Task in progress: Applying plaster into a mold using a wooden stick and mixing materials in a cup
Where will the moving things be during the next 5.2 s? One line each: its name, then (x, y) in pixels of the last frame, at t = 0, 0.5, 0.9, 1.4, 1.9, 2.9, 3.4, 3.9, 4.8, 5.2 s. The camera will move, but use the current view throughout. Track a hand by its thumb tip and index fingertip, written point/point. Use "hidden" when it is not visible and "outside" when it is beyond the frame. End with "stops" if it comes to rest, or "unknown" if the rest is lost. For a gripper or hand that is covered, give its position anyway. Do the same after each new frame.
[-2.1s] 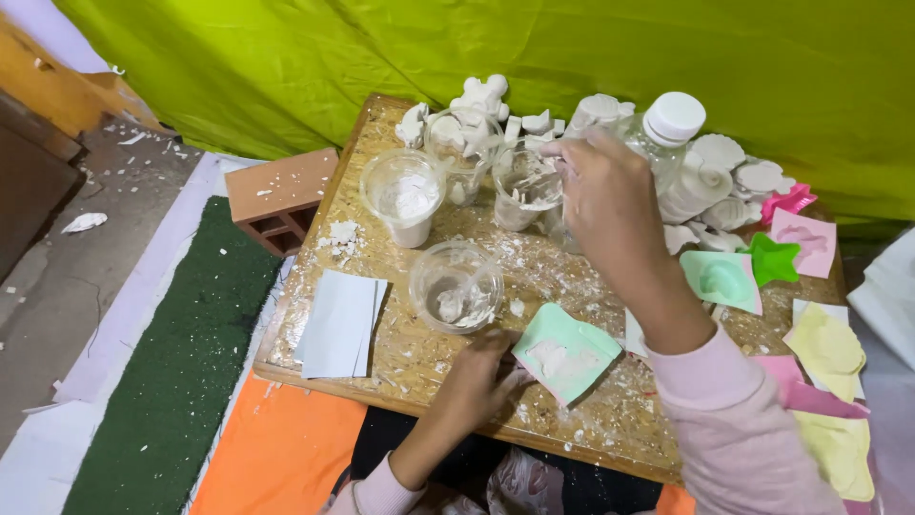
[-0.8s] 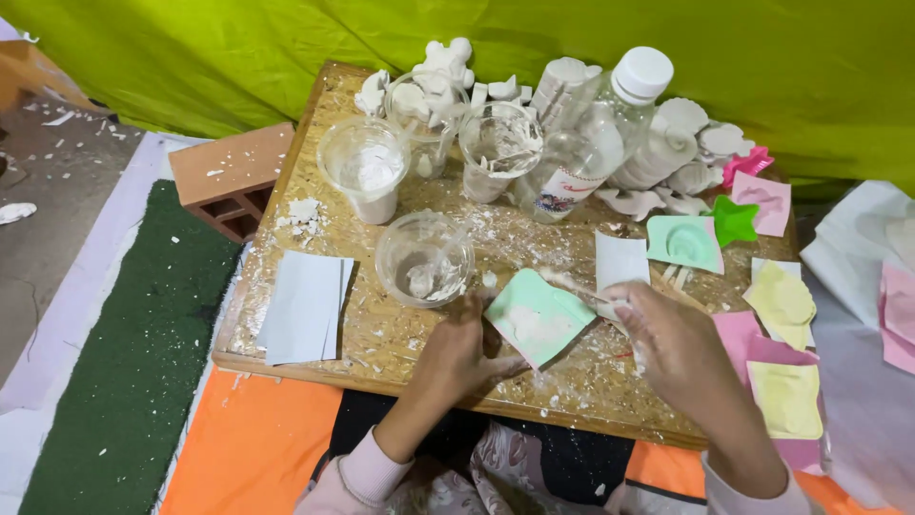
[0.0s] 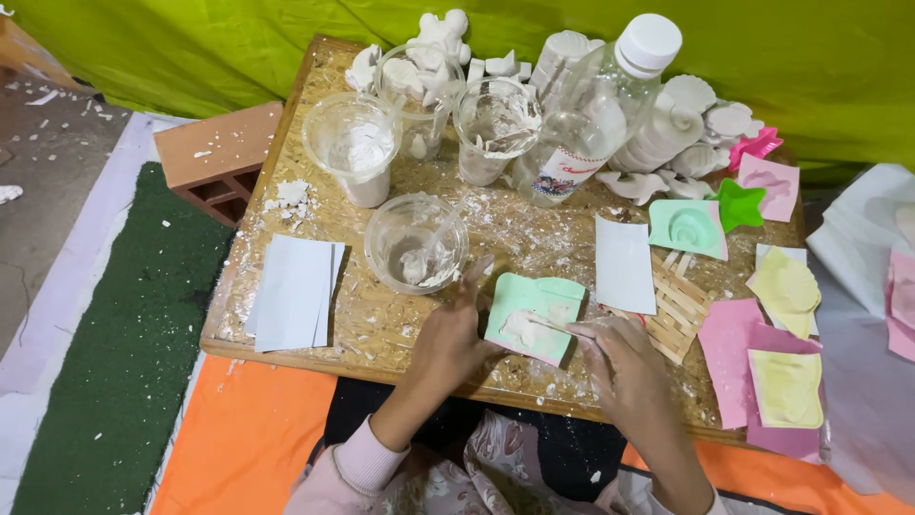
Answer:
wooden stick: (550, 325) (550, 333) (558, 161) (529, 149) (504, 139) stops
clear plastic spoon: (440, 250) (440, 250) (440, 250) (440, 250) (441, 216) (453, 256) (453, 256) (453, 256) (442, 253) (443, 249)
left hand: (507, 353)/(491, 254) (511, 352)/(488, 258) (509, 352)/(492, 257) (503, 350)/(495, 260) (505, 346)/(496, 261) (501, 343)/(496, 264) (505, 345)/(498, 259) (499, 328)/(501, 259) (479, 326)/(473, 284) (479, 321)/(474, 276)
right hand: (588, 347)/(573, 326) (601, 360)/(579, 336) (609, 187)/(601, 177) (461, 133)/(451, 139) (462, 184)/(450, 187) (493, 141)/(479, 131) (485, 120)/(467, 115) (578, 273)/(560, 235) (440, 252)/(441, 245) (462, 241)/(437, 230)

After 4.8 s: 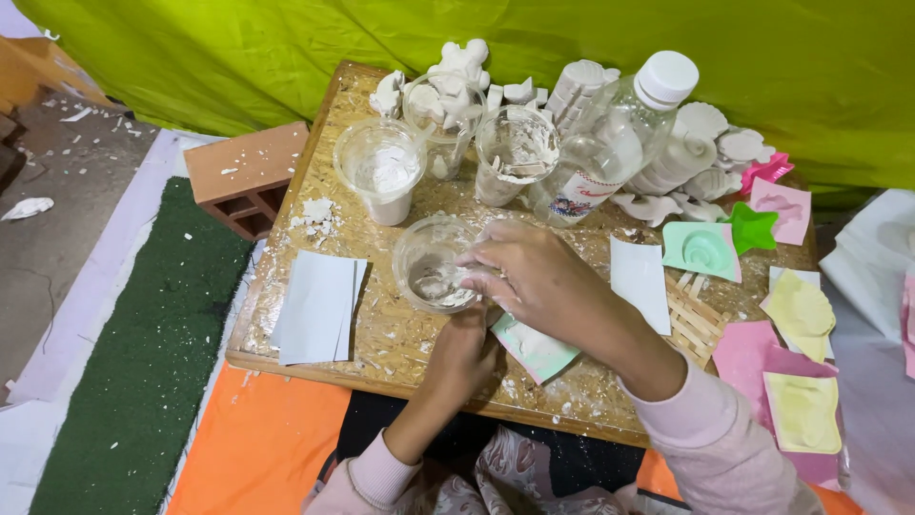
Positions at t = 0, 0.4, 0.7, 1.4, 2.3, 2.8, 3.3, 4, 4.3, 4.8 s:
clear plastic mixing cup: (439, 266) (439, 266) (439, 266) (467, 299) (462, 275) stops
clear plastic spoon: (465, 275) (466, 271) (473, 266) (508, 297) (483, 257) stops
clear plastic water bottle: (606, 150) (606, 150) (606, 150) (606, 150) (608, 157) (600, 243) (595, 240) (599, 268) (603, 268) (607, 268)
white bottle cap: (668, 77) (668, 77) (668, 77) (668, 77) (661, 96) (550, 230) (498, 179) (425, 241) stops
left hand: (495, 344)/(490, 303) (497, 340)/(492, 296) (446, 320)/(378, 281) (463, 317)/(441, 263) (442, 347)/(382, 290) (488, 240)/(569, 207) (521, 177)/(475, 186) (424, 248)/(421, 235) stops
right hand: (466, 275)/(465, 267) (487, 264)/(463, 254) (499, 274)/(468, 253) (537, 297)/(531, 282) (569, 175)/(662, 118) (575, 309)/(619, 187) (585, 304)/(610, 178) (590, 313)/(592, 242) stops

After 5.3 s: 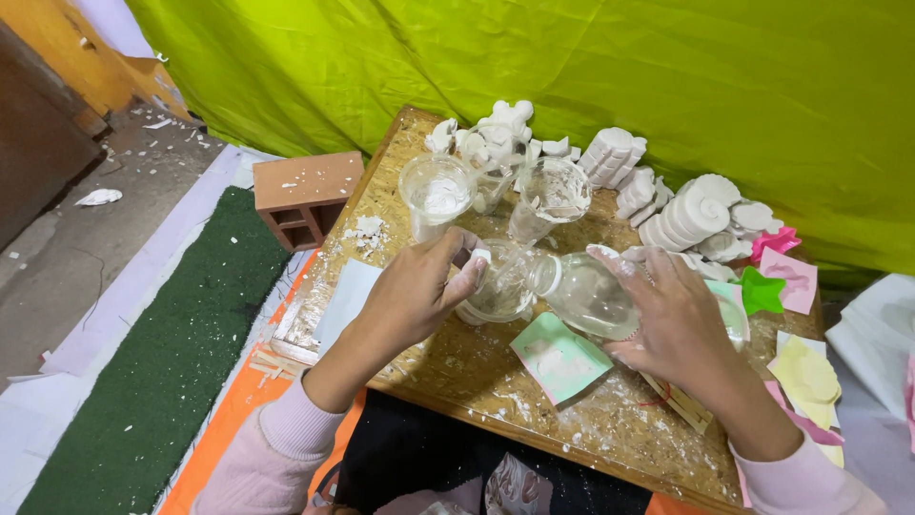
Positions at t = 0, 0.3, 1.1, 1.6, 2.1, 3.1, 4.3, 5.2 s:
clear plastic mixing cup: (497, 283) (497, 283) (497, 283) (497, 283) (497, 283) (517, 336) (520, 334) (515, 329)
clear plastic spoon: (517, 281) (517, 281) (517, 281) (517, 281) (517, 281) (528, 330) (527, 334) (517, 331)
clear plastic water bottle: (622, 299) (604, 284) (660, 259) (657, 258) (652, 214) (643, 213) stops
white bottle cap: (479, 256) (558, 236) (670, 191) (699, 191) (695, 164) stops
left hand: (481, 262)/(476, 251) (566, 253)/(542, 218) (692, 213)/(673, 168) (710, 213)/(720, 157) (535, 338)/(438, 285) (511, 342)/(510, 296) (498, 338)/(506, 293) (496, 342)/(509, 291)
right hand: (610, 346)/(613, 275) (594, 336)/(614, 228) (627, 298)/(697, 205) (619, 285)/(692, 204) (603, 232)/(712, 181) (564, 324)/(556, 334) (549, 323)/(554, 340) (540, 332)/(537, 339)

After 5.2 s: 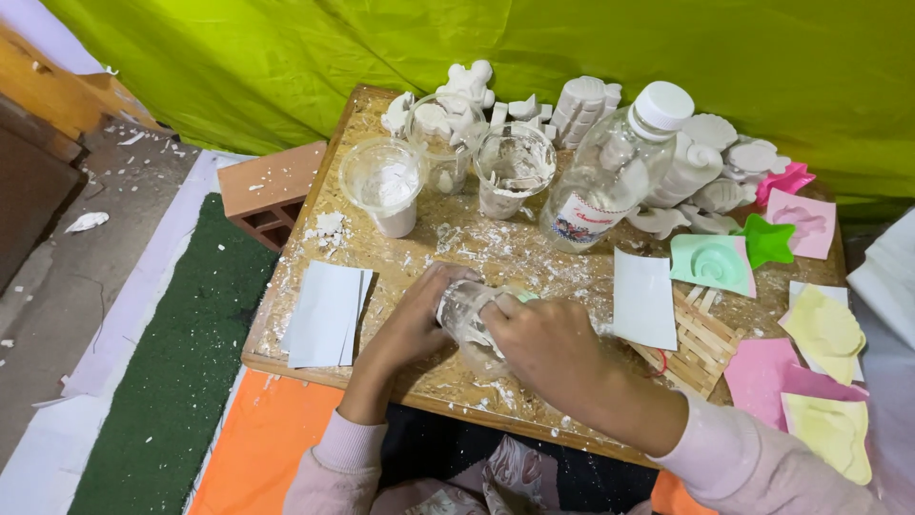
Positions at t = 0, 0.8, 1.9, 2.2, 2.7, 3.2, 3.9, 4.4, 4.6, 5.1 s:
clear plastic mixing cup: (475, 320) (475, 325) (467, 315) (473, 323) (465, 323) stops
clear plastic spoon: (482, 320) (481, 319) (477, 319) (484, 323) (479, 320) (472, 321) (466, 309) (469, 315) stops
left hand: (467, 332)/(474, 277) (458, 342)/(476, 279) (458, 338)/(468, 276) (460, 336)/(477, 278) (442, 334)/(451, 282) (450, 323)/(451, 275) (441, 324)/(449, 273) (451, 327)/(454, 278) (450, 327)/(452, 275) (440, 329)/(456, 279)

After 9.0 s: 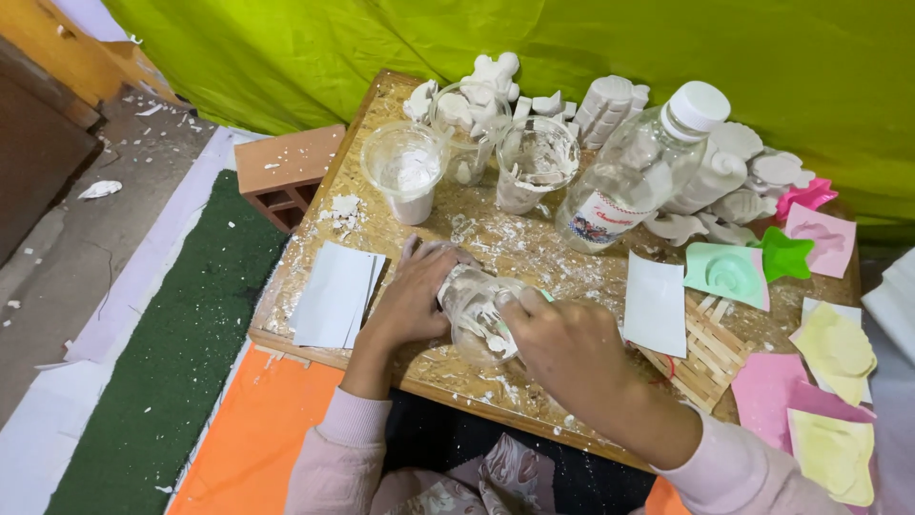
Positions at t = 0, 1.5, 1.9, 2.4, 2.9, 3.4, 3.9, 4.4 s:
clear plastic mixing cup: (482, 313) (477, 316) (480, 309) (477, 312) (476, 305) (472, 312) (468, 321) (472, 330)
clear plastic spoon: (490, 308) (484, 314) (482, 312) (481, 315) (483, 308) (485, 310) (483, 329) (492, 345)
left hand: (460, 317)/(473, 267) (466, 325)/(474, 271) (459, 319)/(472, 269) (475, 333)/(482, 266) (464, 334)/(472, 266) (466, 325)/(464, 264) (425, 256)/(453, 261) (449, 256)/(465, 263)
right hand: (524, 313)/(523, 319) (512, 322)/(512, 323) (517, 326)/(513, 326) (506, 322)/(504, 324) (510, 319)/(508, 325) (509, 313)/(508, 317) (520, 321)/(514, 326) (537, 362)/(529, 373)

